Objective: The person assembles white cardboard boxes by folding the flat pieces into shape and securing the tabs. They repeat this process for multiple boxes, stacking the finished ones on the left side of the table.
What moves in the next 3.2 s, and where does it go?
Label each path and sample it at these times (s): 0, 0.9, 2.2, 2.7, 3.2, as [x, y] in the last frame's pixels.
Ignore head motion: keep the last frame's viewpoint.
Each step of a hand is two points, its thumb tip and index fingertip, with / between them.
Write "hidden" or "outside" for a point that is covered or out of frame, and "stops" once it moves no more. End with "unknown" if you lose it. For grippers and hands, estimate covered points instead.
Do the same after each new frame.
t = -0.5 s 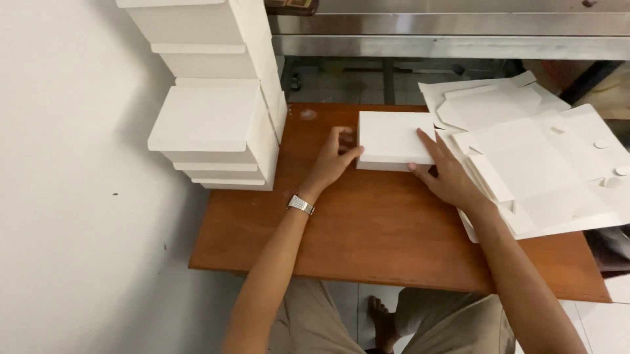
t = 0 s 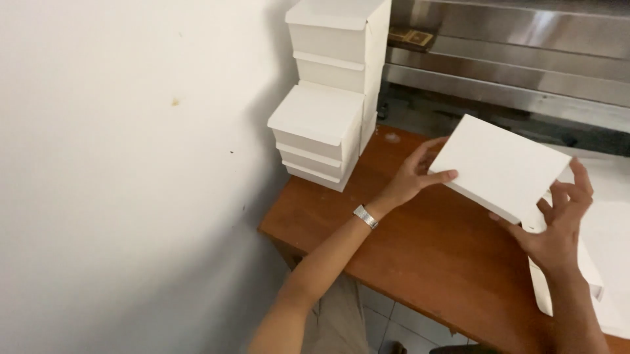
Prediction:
folded white cardboard box: [500, 167] [299, 97] [309, 95] stops
left hand: [450, 177]/[448, 142] [255, 92]/[270, 93] [424, 234]/[428, 231] unknown
right hand: [493, 223]/[553, 188] [485, 222]/[501, 188] [473, 235]/[479, 227] [470, 221]/[471, 218] [476, 218]/[479, 216]

